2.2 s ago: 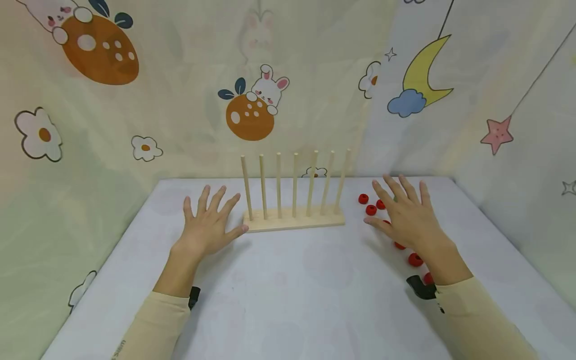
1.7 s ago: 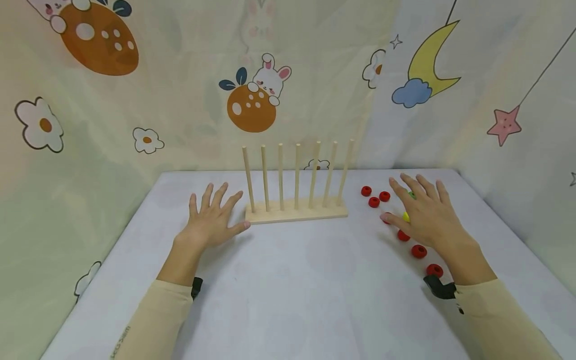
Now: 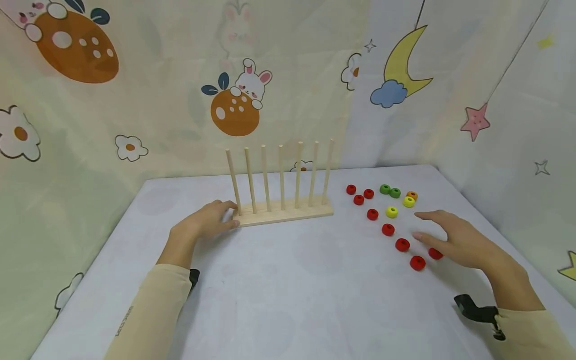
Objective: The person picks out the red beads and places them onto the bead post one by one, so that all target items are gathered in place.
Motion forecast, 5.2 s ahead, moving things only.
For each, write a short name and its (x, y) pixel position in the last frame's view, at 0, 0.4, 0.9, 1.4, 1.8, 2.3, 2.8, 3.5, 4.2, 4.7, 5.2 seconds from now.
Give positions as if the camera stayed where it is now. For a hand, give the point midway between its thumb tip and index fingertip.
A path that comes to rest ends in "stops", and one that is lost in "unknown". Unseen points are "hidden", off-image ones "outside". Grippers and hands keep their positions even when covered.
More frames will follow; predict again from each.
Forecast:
red bead: (436, 253) (436, 253) (436, 253) (435, 252) (428, 236) (408, 220) (380, 211) (349, 207) (323, 194) (309, 189) (297, 183)
right hand: (419, 228) (426, 241) (431, 252) (433, 253) (427, 241) (408, 225) (379, 215) (346, 210) (320, 199) (305, 194) (292, 187)

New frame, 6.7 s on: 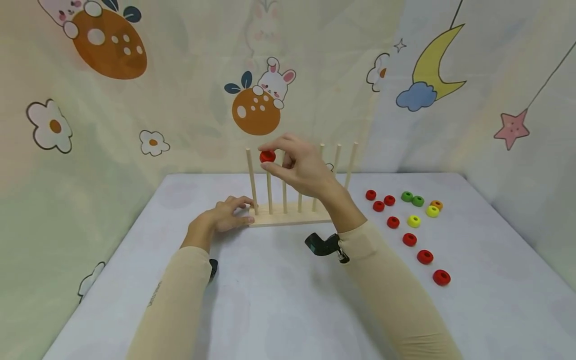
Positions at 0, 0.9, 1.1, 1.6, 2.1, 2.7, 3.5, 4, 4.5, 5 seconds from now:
red bead: (267, 156) (253, 148) (250, 147) (256, 212) stops
right hand: (263, 160) (248, 150) (246, 149) (248, 149) (253, 155) (267, 162) (291, 177) (309, 189) (332, 197) (364, 209)

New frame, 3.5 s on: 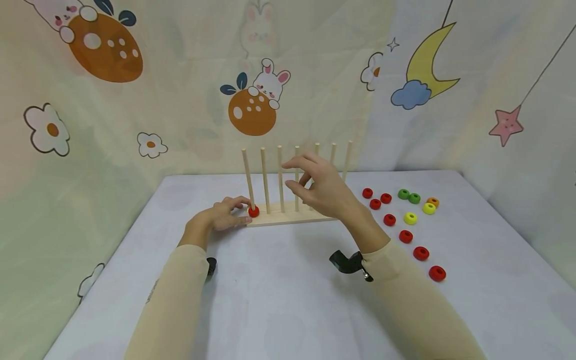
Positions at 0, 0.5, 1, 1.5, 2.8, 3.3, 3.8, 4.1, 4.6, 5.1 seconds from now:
right hand: (286, 177) (304, 188) (326, 196) (358, 207) (391, 243) (410, 246) (421, 255) (428, 265) (432, 273) (432, 279)

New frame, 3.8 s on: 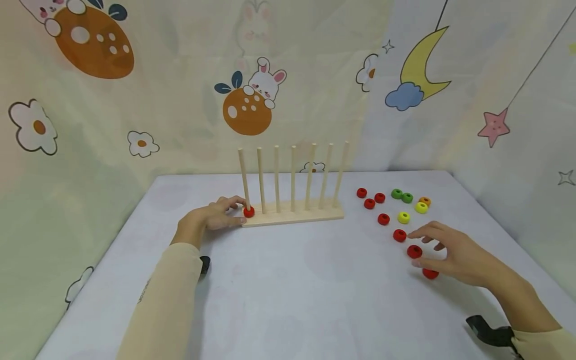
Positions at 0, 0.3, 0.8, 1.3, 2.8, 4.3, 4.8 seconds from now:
red bead: (430, 272) (430, 272) (429, 270) (426, 272) (400, 236) (346, 203) (326, 192)
right hand: (415, 254) (422, 264) (426, 271) (426, 277) (397, 245) (344, 210) (326, 197)

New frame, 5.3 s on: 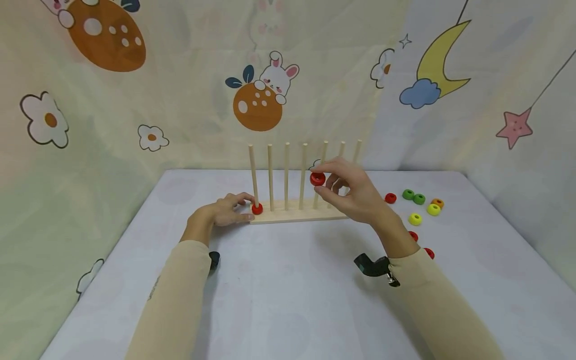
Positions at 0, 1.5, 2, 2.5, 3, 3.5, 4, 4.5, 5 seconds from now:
red bead: (318, 179) (276, 159) (265, 151) (254, 145) (250, 144) (257, 203) stops
right hand: (318, 183) (276, 163) (264, 154) (250, 145) (247, 142) (246, 149) (261, 156) (285, 176) (308, 177)

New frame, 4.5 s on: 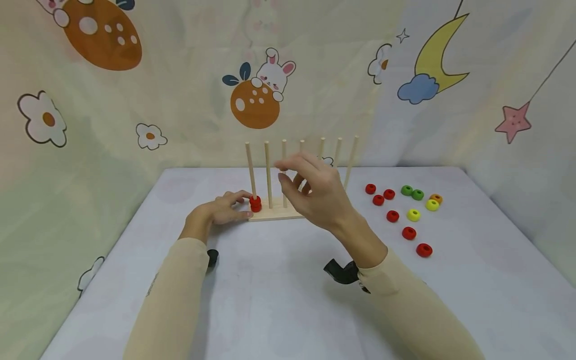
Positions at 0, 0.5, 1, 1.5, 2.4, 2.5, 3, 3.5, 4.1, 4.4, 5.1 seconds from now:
red bead: (424, 250) (424, 250) (424, 250) (424, 250) (424, 250) (424, 250) (424, 250) (424, 250) (424, 250) (425, 249) (425, 230)
right hand: (280, 174) (303, 174) (337, 185) (359, 193) (393, 212) (396, 213) (406, 224) (418, 229) (419, 241) (420, 242) (420, 231)

